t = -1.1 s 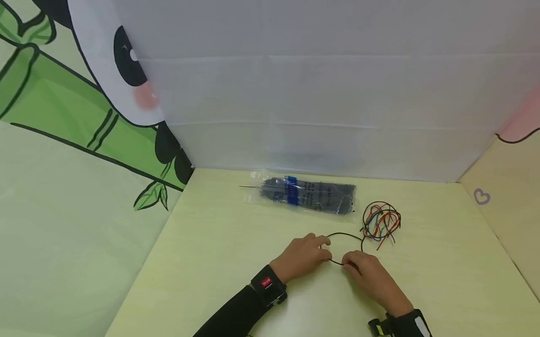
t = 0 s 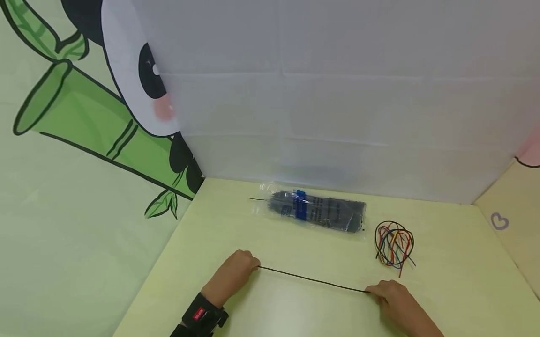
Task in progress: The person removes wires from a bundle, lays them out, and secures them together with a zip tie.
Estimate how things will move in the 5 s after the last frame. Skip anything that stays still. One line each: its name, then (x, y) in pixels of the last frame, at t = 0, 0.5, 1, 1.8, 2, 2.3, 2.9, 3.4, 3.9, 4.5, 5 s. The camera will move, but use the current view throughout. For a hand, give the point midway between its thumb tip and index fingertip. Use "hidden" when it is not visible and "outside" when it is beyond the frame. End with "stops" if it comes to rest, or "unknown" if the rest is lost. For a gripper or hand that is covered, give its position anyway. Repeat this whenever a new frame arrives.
black wire: (313, 279) (315, 281) (318, 288) (321, 292) (323, 303) (320, 310) stops
black wire: (394, 240) (394, 240) (394, 240) (394, 240) (394, 240) (394, 240) (394, 222) (348, 245) (345, 258) (341, 246) (336, 243)
left hand: (250, 268) (244, 274) (239, 274) (239, 275) (241, 274) (245, 273) (251, 273) (313, 249) (314, 253) (289, 249) (262, 246)
right hand: (361, 292) (365, 293) (374, 304) (384, 306) (383, 300) (373, 259) (381, 243) (356, 262) (355, 265) (381, 249) (393, 250)

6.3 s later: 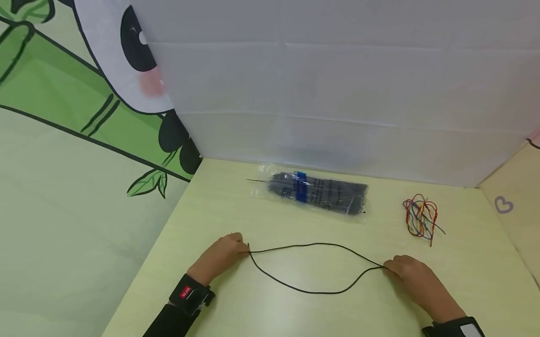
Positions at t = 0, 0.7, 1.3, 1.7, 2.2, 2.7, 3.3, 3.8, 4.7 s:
black wire: (314, 293) (314, 283) (318, 258) (318, 278) (320, 259) (321, 252) (322, 269) (322, 269) (331, 286)
black wire: (316, 243) (316, 244) (318, 249) (318, 263) (321, 251) (322, 251) (324, 262) (323, 263) (333, 281)
blue wire: (422, 219) (422, 219) (422, 219) (422, 219) (422, 219) (422, 219) (422, 219) (422, 219) (381, 214)
red wire: (420, 216) (420, 216) (420, 216) (420, 216) (420, 216) (420, 216) (420, 216) (423, 209) (383, 212)
left hand: (240, 253) (241, 253) (242, 242) (250, 248) (247, 243) (251, 238) (252, 237) (253, 241) (363, 225)
right hand: (377, 270) (373, 269) (383, 258) (369, 259) (376, 262) (383, 259) (406, 234) (410, 230) (370, 234)

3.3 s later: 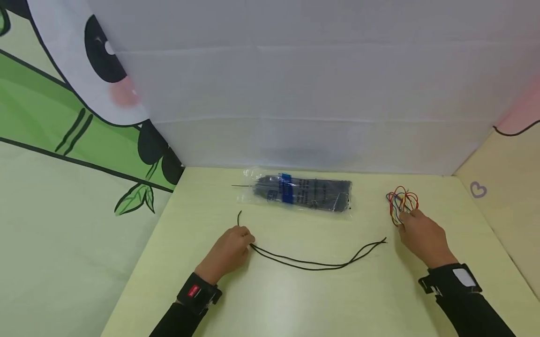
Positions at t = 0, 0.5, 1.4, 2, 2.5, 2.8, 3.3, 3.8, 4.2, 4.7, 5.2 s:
black wire: (312, 270) (312, 270) (317, 287) stops
black wire: (312, 263) (312, 264) (317, 281) stops
blue wire: (402, 203) (402, 203) (365, 210) (373, 236) (386, 228) (377, 220) (360, 238) (343, 237) (347, 232) (345, 224) (328, 230)
red wire: (402, 202) (405, 201) (367, 208) (371, 233) (412, 238) (425, 234) (418, 229) (427, 238) (451, 234) (423, 245) (423, 245)
left hand: (240, 244) (241, 247) (350, 221) (354, 227) (355, 210) (343, 208) (318, 238) (285, 229) (280, 225) (274, 216) (261, 216)
right hand: (391, 226) (394, 223) (357, 230) (370, 251) (387, 251) (383, 240) (373, 242) (375, 245) (389, 235) (385, 229) (375, 239)

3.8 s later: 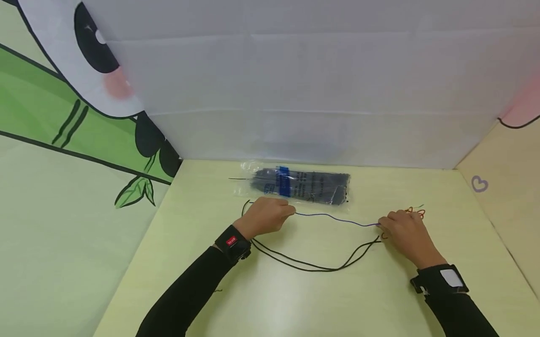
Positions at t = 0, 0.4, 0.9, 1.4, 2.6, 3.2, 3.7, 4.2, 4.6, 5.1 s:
black wire: (314, 266) (314, 266) (314, 266) (314, 266) (314, 266) (314, 266) (314, 266) (314, 266) (305, 263) (306, 256)
blue wire: (336, 218) (341, 214) (338, 207) (322, 213) (315, 212) (300, 221) (324, 234) (310, 231) (307, 246) (306, 239)
red wire: (413, 213) (437, 209) (406, 218) stops
left hand: (282, 215) (277, 211) (272, 203) (258, 204) (246, 212) (237, 211) unknown
right hand: (371, 227) (385, 217) (380, 211) (371, 221) (362, 221) (351, 242) (382, 230) (371, 245) (362, 242) (367, 246)

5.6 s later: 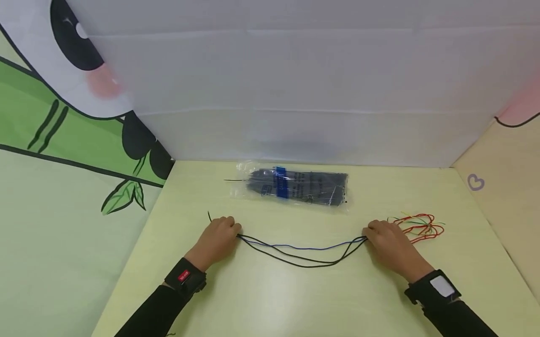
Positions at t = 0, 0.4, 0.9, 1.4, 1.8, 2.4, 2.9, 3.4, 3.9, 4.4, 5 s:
black wire: (303, 267) (306, 268) (311, 257) stops
black wire: (303, 258) (306, 259) (311, 248) stops
blue wire: (303, 248) (306, 249) (331, 229) stops
yellow-green wire: (418, 225) (400, 215) (380, 204) (364, 179) (365, 176) (368, 176) (374, 172) (372, 177) (377, 179) (349, 169) hidden
red wire: (419, 227) (396, 227) (380, 219) (361, 192) (361, 186) (368, 185) (375, 173) (374, 179) (383, 177) (379, 176) hidden
left hand: (228, 232) (237, 226) (290, 209) (350, 187) (347, 179) (337, 182) (344, 178) (346, 186) (352, 181) (327, 164) unknown
right hand: (358, 235) (388, 219) (376, 203) (354, 182) (357, 183) (365, 186) (378, 180) (372, 184) (388, 185) (384, 183) unknown

